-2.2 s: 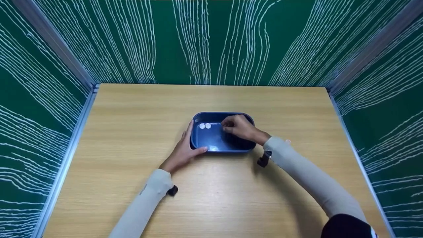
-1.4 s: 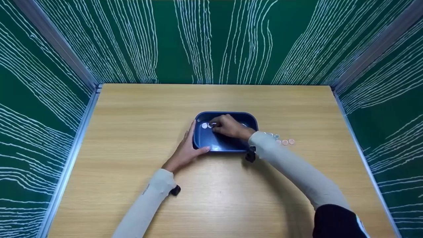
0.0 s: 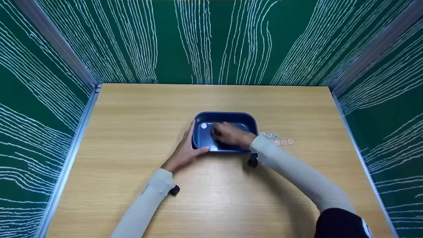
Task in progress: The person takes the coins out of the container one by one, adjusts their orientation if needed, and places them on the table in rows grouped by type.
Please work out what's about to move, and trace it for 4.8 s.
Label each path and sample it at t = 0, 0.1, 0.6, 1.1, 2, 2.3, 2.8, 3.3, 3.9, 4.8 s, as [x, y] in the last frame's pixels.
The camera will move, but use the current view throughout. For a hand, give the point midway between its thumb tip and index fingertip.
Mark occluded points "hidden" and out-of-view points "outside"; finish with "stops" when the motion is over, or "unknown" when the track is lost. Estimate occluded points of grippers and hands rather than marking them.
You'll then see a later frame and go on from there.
silver coin: hidden hidden hidden [239, 138] [260, 133] [269, 134] [282, 136] stops
right hand: [221, 134] [222, 135] [234, 137] [247, 136] [268, 131] [278, 131] [290, 133] [291, 133] [277, 124] [240, 124]

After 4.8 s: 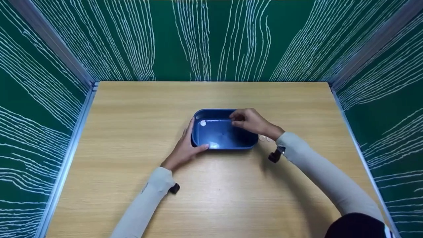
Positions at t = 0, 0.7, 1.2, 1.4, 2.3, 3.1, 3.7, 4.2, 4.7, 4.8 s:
silver coin: [203, 123] [203, 123] [203, 123] [203, 123] hidden hidden [231, 138] [243, 135] [256, 131] [258, 131]
right hand: [239, 121] [222, 123] [213, 123] [211, 123] [214, 128] [223, 137] [238, 135] [251, 132] [263, 129] [266, 129]

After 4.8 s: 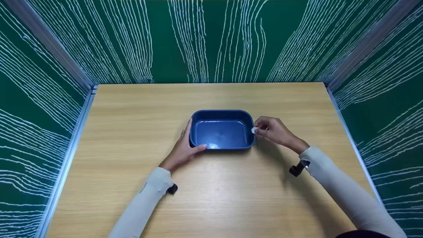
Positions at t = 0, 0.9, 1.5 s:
silver coin: [254, 130] [283, 130] [287, 131]
right hand: [263, 128] [292, 128] [296, 128]

